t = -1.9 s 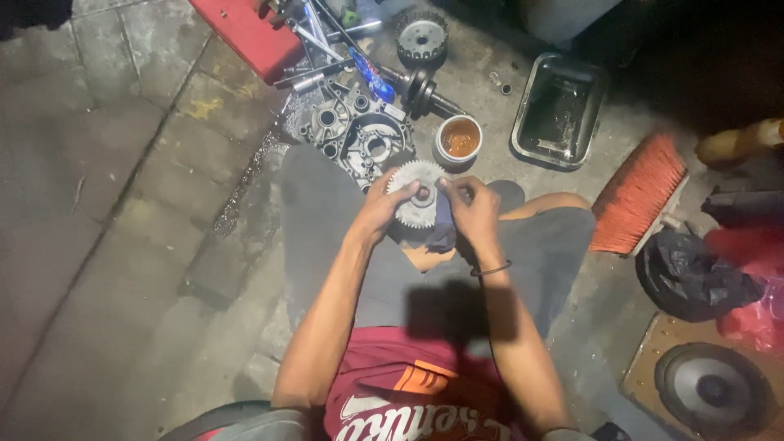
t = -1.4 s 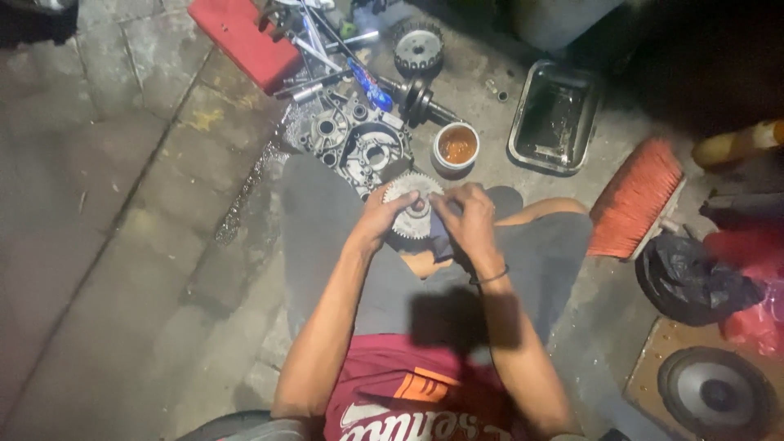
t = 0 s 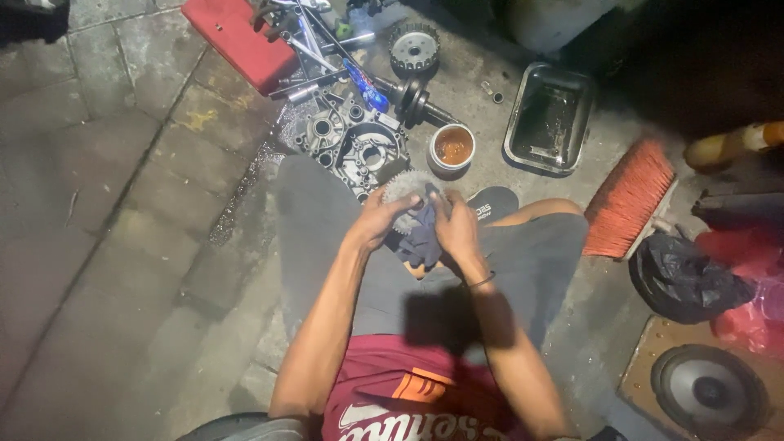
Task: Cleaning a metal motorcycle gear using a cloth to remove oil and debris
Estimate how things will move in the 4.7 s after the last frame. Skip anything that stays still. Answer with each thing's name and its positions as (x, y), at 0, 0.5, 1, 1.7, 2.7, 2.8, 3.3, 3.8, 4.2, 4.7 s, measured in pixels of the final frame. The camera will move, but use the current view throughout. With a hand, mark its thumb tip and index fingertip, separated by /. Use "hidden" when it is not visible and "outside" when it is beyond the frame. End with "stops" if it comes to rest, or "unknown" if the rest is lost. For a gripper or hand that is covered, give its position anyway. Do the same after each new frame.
silver toothed metal gear: (412, 201) (410, 207) (409, 206) (410, 202) (415, 199) (415, 199) (415, 198) (419, 191) (413, 189) (412, 182)
dark blue cloth: (423, 238) (425, 237) (429, 243) (426, 239) (428, 231) (428, 232) (432, 236) (436, 220) (427, 221) (437, 214)
left hand: (419, 200)/(412, 186) (413, 208)/(406, 193) (412, 201)/(404, 185) (412, 204)/(396, 178) (416, 208)/(405, 174) (417, 208)/(406, 174) (414, 204)/(401, 171) (420, 195)/(395, 179) (414, 187)/(403, 176) (416, 159)/(395, 168)
right hand: (435, 196)/(444, 194) (427, 208)/(437, 198) (426, 212)/(440, 198) (428, 211)/(438, 199) (442, 194)/(446, 201) (442, 195)/(446, 201) (438, 206)/(450, 201) (437, 187)/(449, 187) (432, 195)/(446, 184) (444, 186)/(448, 184)

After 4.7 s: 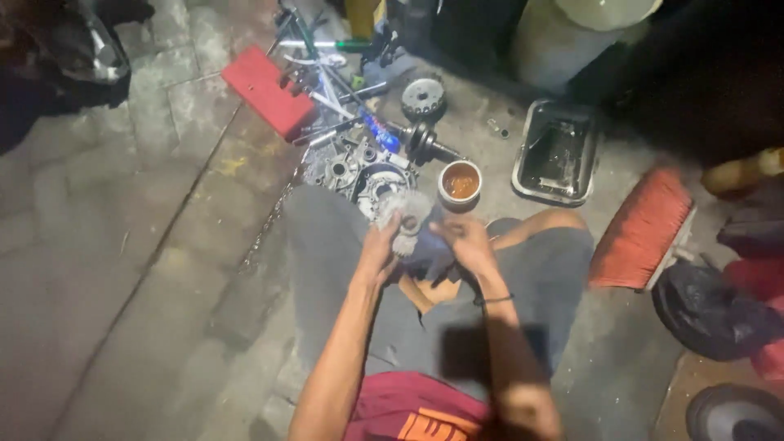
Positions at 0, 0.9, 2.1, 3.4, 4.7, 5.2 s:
left hand: (406, 199)/(391, 208) (402, 219)/(395, 215) (404, 221)/(402, 208) (414, 221)/(403, 207) (406, 221)/(400, 211) (407, 220)/(402, 214)
right hand: (435, 224)/(441, 223) (428, 242)/(437, 229) (432, 239)/(446, 217) (431, 238)/(431, 232) (425, 237)/(438, 225) (434, 237)/(442, 230)

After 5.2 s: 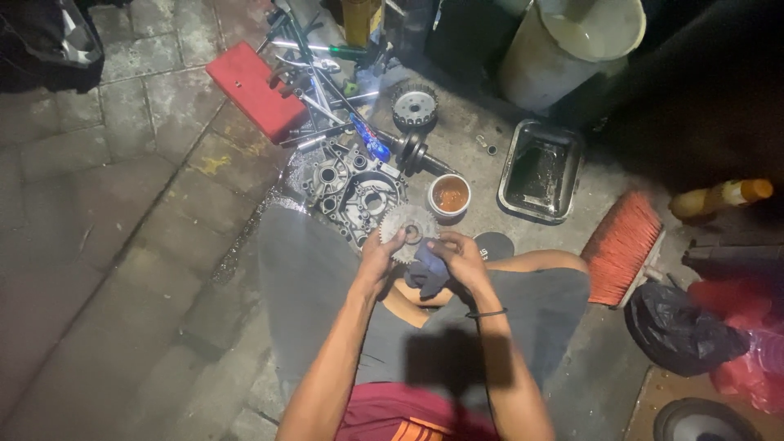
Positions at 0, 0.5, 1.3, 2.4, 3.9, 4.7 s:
left hand: (406, 229)/(400, 222) (404, 227)/(398, 218) (419, 243)/(393, 212) (414, 234)/(398, 211) stops

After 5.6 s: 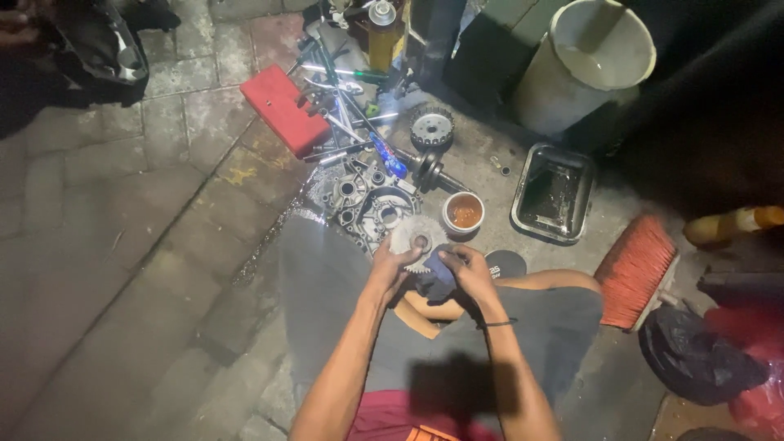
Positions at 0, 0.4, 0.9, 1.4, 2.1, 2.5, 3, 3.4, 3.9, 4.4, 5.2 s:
left hand: (428, 243)/(406, 226) (416, 238)/(402, 226) (419, 238)/(401, 226) (425, 233)/(398, 228) (422, 243)/(410, 231) (423, 243)/(412, 231) (423, 244)/(412, 231) (418, 243)/(408, 232) (416, 243)/(402, 233) (420, 239)/(407, 229) (415, 234)/(406, 227)
right hand: (440, 256)/(443, 257) (432, 262)/(449, 245) (432, 259)/(436, 253) (430, 256)/(441, 254) (437, 252)/(447, 248) (440, 250)/(447, 251) (437, 256)/(448, 254) (440, 255)/(447, 250) (443, 255)/(446, 247) (430, 265)/(443, 249) (436, 251)/(457, 241)

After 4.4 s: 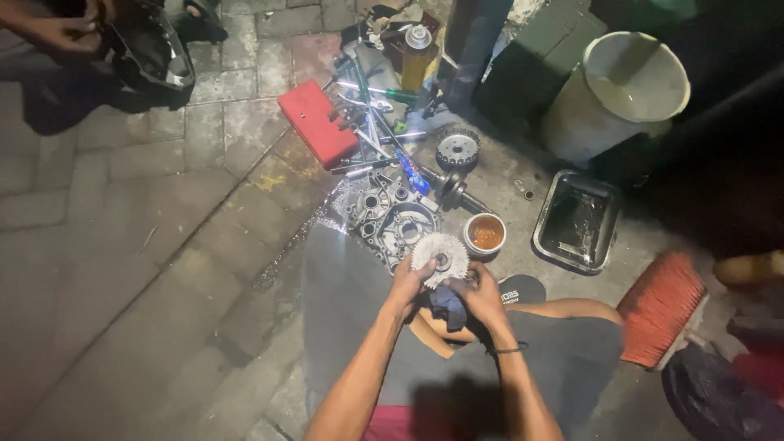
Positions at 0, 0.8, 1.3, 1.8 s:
right hand: (447, 284)/(460, 269) (454, 270)/(475, 262) (448, 282)/(449, 276) (459, 278)/(462, 270)

